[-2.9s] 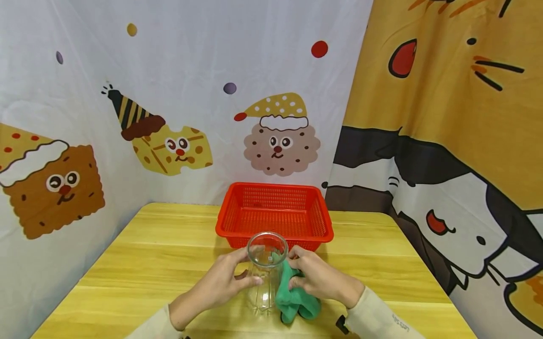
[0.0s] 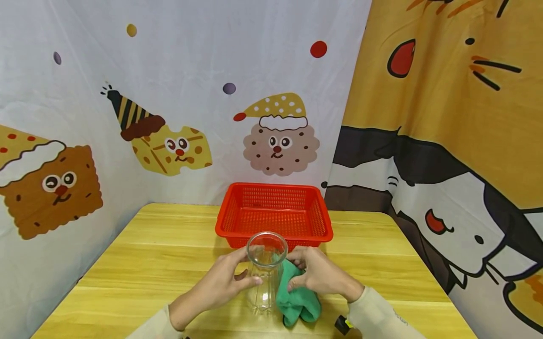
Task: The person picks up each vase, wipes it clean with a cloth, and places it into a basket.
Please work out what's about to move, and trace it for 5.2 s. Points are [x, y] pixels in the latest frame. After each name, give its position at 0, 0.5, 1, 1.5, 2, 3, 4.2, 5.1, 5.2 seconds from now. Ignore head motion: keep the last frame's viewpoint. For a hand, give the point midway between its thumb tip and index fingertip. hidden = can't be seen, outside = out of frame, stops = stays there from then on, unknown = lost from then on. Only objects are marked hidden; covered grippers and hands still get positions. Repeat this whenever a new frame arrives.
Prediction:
green cleaning cloth: [297, 296] [294, 289] [293, 284] [292, 281] [292, 273] [309, 264] [329, 281] [317, 291] [316, 291]
right hand: [282, 279] [280, 273] [280, 264] [281, 258] [285, 252] [305, 244] [314, 269] [301, 284] [301, 285]

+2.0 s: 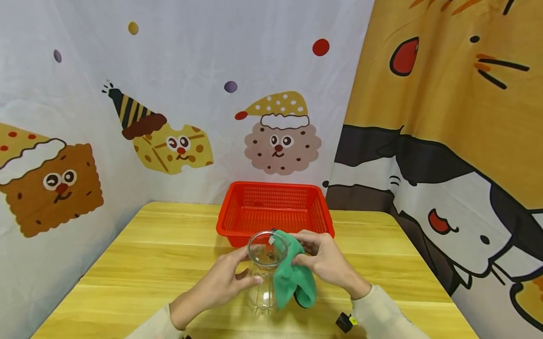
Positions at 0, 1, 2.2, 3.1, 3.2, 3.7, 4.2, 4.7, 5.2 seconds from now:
green cleaning cloth: [294, 273] [310, 264] [331, 281] [318, 291] stops
right hand: [286, 251] [306, 243] [316, 269] [303, 284] [302, 284] [304, 270] [313, 242] [310, 225] [311, 215]

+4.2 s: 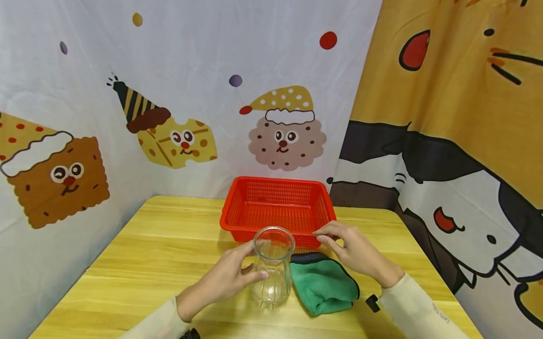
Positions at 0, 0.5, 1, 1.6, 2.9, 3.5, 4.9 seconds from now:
clear glass vase: [272, 268] [272, 268] [272, 268] [273, 269] [268, 242] [266, 206] [277, 189]
left hand: [273, 260] [273, 261] [273, 261] [274, 261] [273, 239] [272, 209] [287, 190]
right hand: [317, 240] [314, 222] [315, 212] stops

